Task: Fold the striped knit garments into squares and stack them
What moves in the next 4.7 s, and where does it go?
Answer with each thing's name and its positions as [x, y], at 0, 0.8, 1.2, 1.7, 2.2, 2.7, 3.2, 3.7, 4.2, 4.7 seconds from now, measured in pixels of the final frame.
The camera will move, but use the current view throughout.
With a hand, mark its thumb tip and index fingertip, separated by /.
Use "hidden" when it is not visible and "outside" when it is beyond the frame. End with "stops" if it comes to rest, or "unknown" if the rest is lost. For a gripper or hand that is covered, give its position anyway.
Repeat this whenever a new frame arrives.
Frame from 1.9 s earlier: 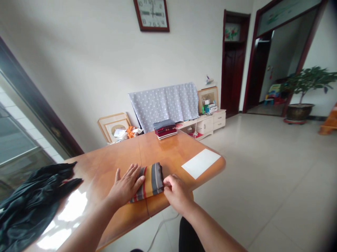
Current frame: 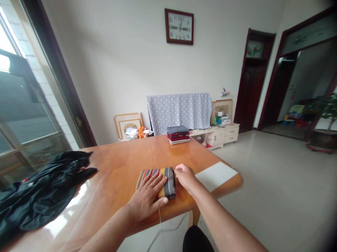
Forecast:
multicolored striped knit garment: [157, 183] [157, 186] [157, 186] [157, 186] [148, 190] [150, 190] [166, 189] [165, 190] [167, 188] [167, 187]
left hand: [165, 200]/[167, 178] [154, 182]/[155, 173] [154, 185]/[154, 174] [148, 182]/[149, 173] [128, 194]/[131, 189] [127, 200]/[130, 203] [134, 202]/[139, 193] [148, 203]/[153, 199] [150, 195]/[153, 195] [170, 196]/[171, 179]
right hand: [175, 170]/[175, 171] [159, 178]/[164, 170] [161, 179]/[164, 171] [161, 178]/[164, 170] [153, 197]/[153, 192] [158, 201]/[157, 201] [187, 192]/[178, 185] [175, 198]/[183, 209] [178, 202]/[184, 209] [180, 194]/[184, 202]

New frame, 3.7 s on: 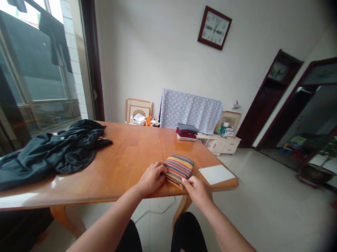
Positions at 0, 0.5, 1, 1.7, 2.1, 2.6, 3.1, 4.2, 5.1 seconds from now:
multicolored striped knit garment: [179, 171] [180, 170] [180, 170] [178, 168] [178, 170] [176, 170] [176, 168] [193, 140] [193, 140]
left hand: [163, 177]/[167, 175] [165, 171]/[167, 173] [181, 177]/[182, 165] [181, 187]/[181, 166] [167, 161]/[166, 156] [168, 161]/[163, 162] [171, 164]/[170, 162] [189, 139]/[187, 132] [190, 138]/[186, 131]
right hand: [185, 179]/[189, 189] [186, 183]/[189, 190] [190, 177]/[192, 184] [182, 170]/[183, 163] [197, 168]/[196, 165] [187, 172]/[188, 173] [185, 166]/[185, 164] [200, 141]/[198, 137] [197, 134]/[196, 133]

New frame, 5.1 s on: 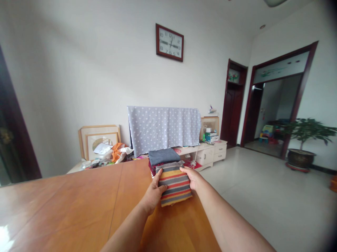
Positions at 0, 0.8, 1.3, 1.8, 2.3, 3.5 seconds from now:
multicolored striped knit garment: [175, 185] outside outside outside outside outside
left hand: [168, 186]/[161, 170] outside/[128, 245] outside outside outside outside
right hand: [180, 169]/[178, 167] [162, 236]/[163, 242] outside/[155, 242] outside/[152, 245] outside/[150, 245] outside/[168, 251]

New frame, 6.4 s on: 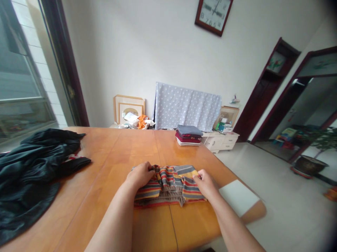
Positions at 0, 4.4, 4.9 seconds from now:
multicolored striped knit garment: [168, 185] [159, 183] [170, 184]
left hand: [154, 173]/[151, 172] [150, 156]/[149, 155] [171, 161]/[169, 159]
right hand: [196, 176]/[198, 178] [170, 168]/[168, 169] [194, 160]/[184, 166]

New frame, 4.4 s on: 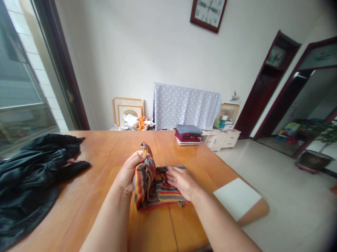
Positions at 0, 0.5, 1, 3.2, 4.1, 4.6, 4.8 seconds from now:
multicolored striped knit garment: [158, 185] [169, 185] [170, 184] [162, 187] [177, 185] stops
left hand: [147, 158]/[146, 157] [168, 162]/[167, 160] [150, 151]/[154, 153] [153, 154]/[155, 158] [179, 175]/[182, 171] [185, 188]/[181, 170] [185, 186]/[181, 170]
right hand: [169, 169]/[166, 170] [193, 160]/[183, 167] [185, 171]/[183, 165] [156, 174]/[158, 175] [185, 170]/[182, 170] [189, 171]/[189, 167] [189, 176]/[191, 173]

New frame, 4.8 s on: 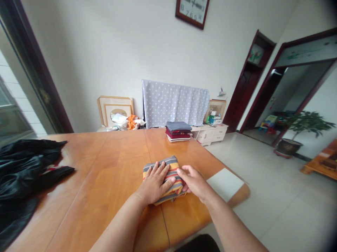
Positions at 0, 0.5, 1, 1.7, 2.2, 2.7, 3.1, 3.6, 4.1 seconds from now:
right hand: [177, 171]/[180, 168] [187, 184]/[186, 173] [176, 155]/[176, 159] [174, 155]/[172, 154] [169, 172]/[169, 163] [171, 171]/[170, 163] [172, 171]/[170, 163] [181, 166]/[175, 160] [184, 185]/[177, 175]

